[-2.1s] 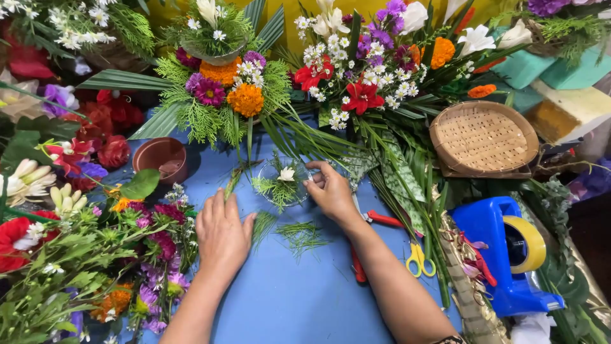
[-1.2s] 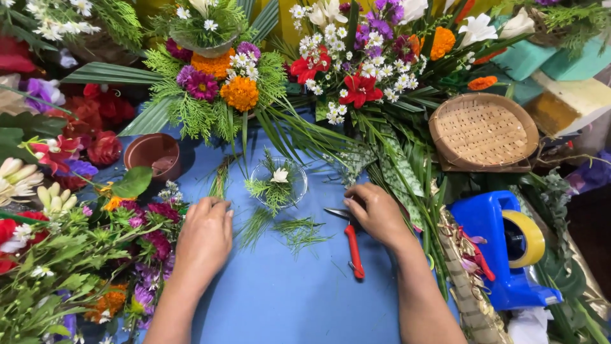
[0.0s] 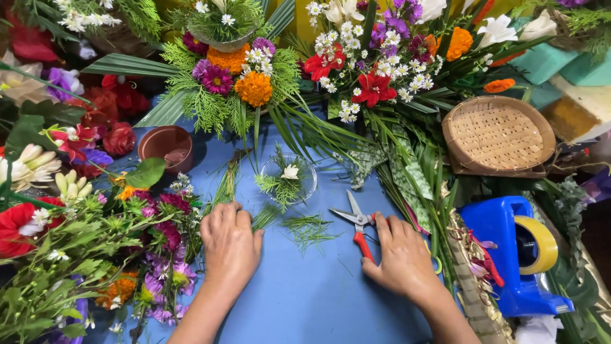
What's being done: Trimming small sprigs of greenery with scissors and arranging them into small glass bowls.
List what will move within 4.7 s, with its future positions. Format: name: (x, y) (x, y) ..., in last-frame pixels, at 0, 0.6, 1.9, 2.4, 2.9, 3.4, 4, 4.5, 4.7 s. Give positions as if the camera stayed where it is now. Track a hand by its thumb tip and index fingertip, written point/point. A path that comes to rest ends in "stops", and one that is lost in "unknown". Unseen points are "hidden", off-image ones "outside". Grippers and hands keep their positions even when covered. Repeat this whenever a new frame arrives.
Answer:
red-handled pruning scissors: (362, 225) (368, 227) (301, 255) (291, 246) stops
small tuft of thin green needles: (266, 217) (267, 217) (267, 206) (268, 208) (269, 206) (268, 203) (268, 204) stops
left hand: (260, 232)/(247, 220) (252, 229)/(247, 219) (247, 215)/(249, 210) (246, 217)/(248, 215) (249, 217)/(249, 213) stops
right hand: (366, 258)/(382, 214) (383, 253)/(383, 220) (312, 267)/(303, 284) (296, 256)/(298, 271) (292, 254)/(292, 271) stops

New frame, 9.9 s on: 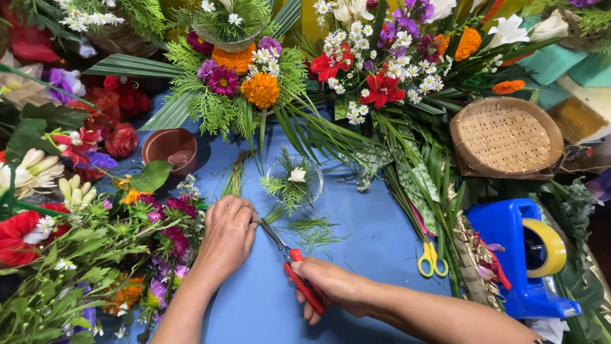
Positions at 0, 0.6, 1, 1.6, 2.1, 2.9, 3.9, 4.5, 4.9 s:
red-handled pruning scissors: (292, 255) (296, 261) (291, 257) (292, 255) (290, 258) (290, 258) (303, 270) (299, 264) (292, 263)
right hand: (296, 262)/(295, 284) (300, 266)/(299, 289) (294, 264)/(294, 284) (296, 259)/(296, 283) (292, 264)/(294, 283) (294, 264)/(293, 285) (310, 282)/(316, 290) (305, 266)/(304, 291) (296, 265)/(297, 289)

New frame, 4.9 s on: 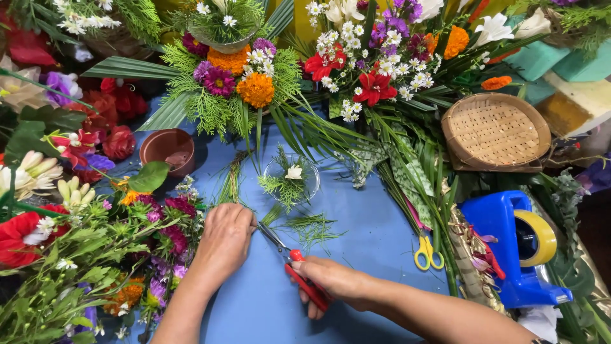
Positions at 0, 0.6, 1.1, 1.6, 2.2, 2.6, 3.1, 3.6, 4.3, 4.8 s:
red-handled pruning scissors: (292, 256) (312, 264) (371, 230) (372, 216) stops
left hand: (249, 228)/(249, 227) (250, 229)/(250, 229) (250, 232)/(254, 224) (244, 224)/(244, 210) (254, 230)/(252, 224) (252, 231)/(250, 225) (246, 226)/(244, 212) (247, 224)/(244, 221) (282, 240)/(284, 230) (286, 246)/(295, 232)
right hand: (296, 260)/(297, 283) (318, 272)/(317, 289) (370, 252)/(383, 231) (358, 230)/(394, 205) (315, 234)/(316, 212) (271, 239)/(263, 215) (264, 238)/(258, 210) (286, 249)/(278, 232) (325, 237)/(312, 219) (324, 240)/(308, 225)

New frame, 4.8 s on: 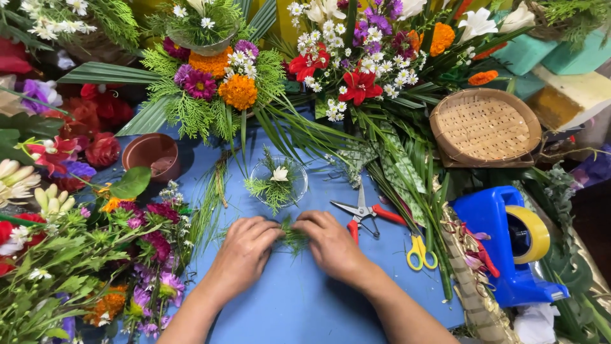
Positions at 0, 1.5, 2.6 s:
small glass bowl with greenery and one white flower: (279, 182) (275, 184) (256, 183)
left hand: (271, 248)/(280, 233) (262, 232)/(252, 200) (243, 225)/(239, 201)
right hand: (311, 241)/(293, 226) (306, 212)/(308, 186) (288, 214)/(288, 182)

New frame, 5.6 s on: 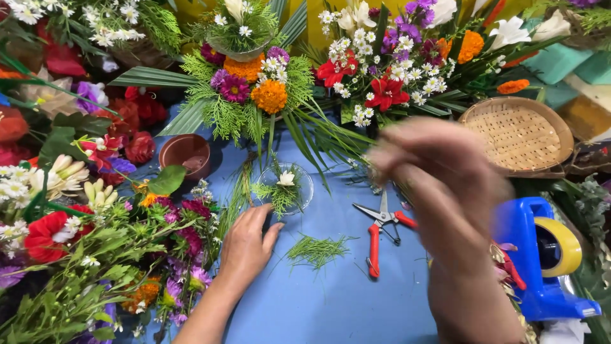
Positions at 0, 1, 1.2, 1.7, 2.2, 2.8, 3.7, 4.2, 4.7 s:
small glass bowl with greenery, white bud and daisies: (239, 32) (242, 29) (242, 29) (249, 11) (308, 146) (340, 210) (341, 205) stops
left hand: (278, 224)/(270, 204) (273, 223)/(268, 210) (272, 223)/(268, 211) (269, 220)/(266, 209) (273, 218)/(264, 209) (274, 220)/(263, 203) (284, 227)/(276, 234) (298, 238)/(292, 225) (298, 240)/(295, 227)
right hand: (416, 186)/(422, 151) (270, 40)/(269, 41) (274, 43)/(268, 43) (291, 29)/(284, 26) (352, 151)/(333, 134) (366, 214)/(355, 202) (391, 213)/(387, 202) (387, 216)/(393, 203) (371, 206)/(379, 184)

